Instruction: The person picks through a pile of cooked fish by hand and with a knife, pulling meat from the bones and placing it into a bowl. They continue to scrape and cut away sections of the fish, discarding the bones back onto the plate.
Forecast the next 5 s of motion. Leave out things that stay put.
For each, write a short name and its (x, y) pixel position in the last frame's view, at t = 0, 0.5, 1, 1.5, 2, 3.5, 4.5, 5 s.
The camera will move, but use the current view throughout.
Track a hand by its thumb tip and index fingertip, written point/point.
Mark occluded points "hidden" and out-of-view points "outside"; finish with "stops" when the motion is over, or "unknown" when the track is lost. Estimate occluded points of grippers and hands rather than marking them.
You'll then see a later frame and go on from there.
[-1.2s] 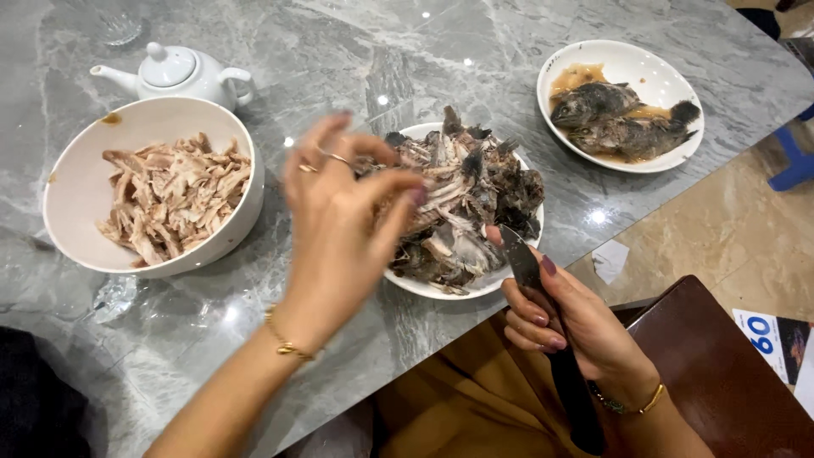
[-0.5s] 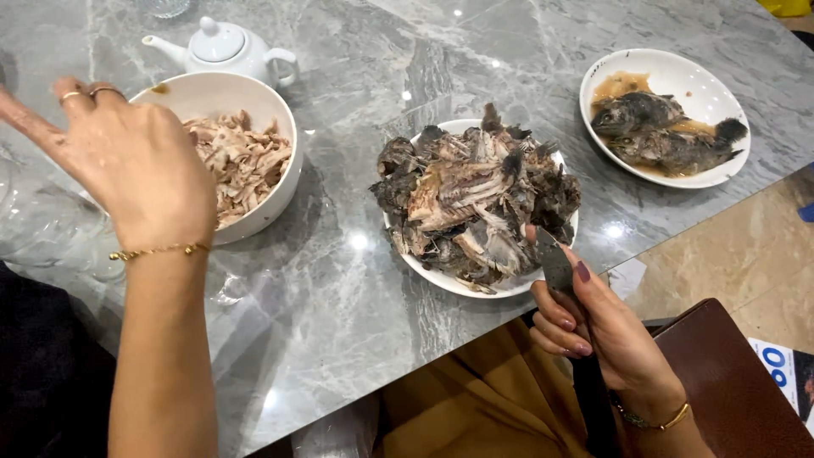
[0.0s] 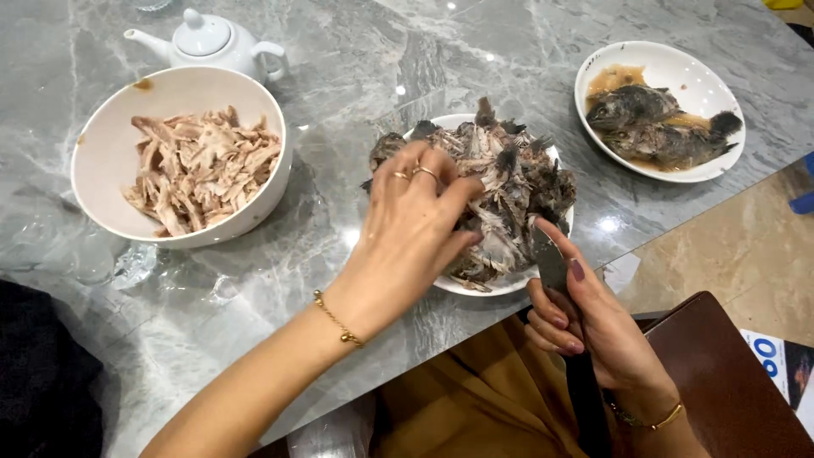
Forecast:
black-handled knife: (575, 343) (573, 344) (571, 342) (572, 343) (548, 314) (547, 318) (571, 341) (566, 339)
small piece of fish with bones: hidden hidden (503, 217) (508, 222) (498, 223) (500, 235) (504, 239) (508, 242)
left hand: (471, 237)/(473, 186) (482, 252)/(479, 211) (486, 241)/(490, 204) (492, 243)/(489, 227) (485, 216)/(472, 204) (489, 236)/(475, 197) (494, 237)/(479, 203) (494, 240)/(483, 205)
right hand: (578, 261)/(531, 226) (575, 269)/(529, 245) (569, 269)/(528, 242) (571, 273)/(532, 247) (531, 294)/(522, 235) (521, 290)/(533, 231) (555, 278)/(528, 242) (549, 281)/(528, 242)

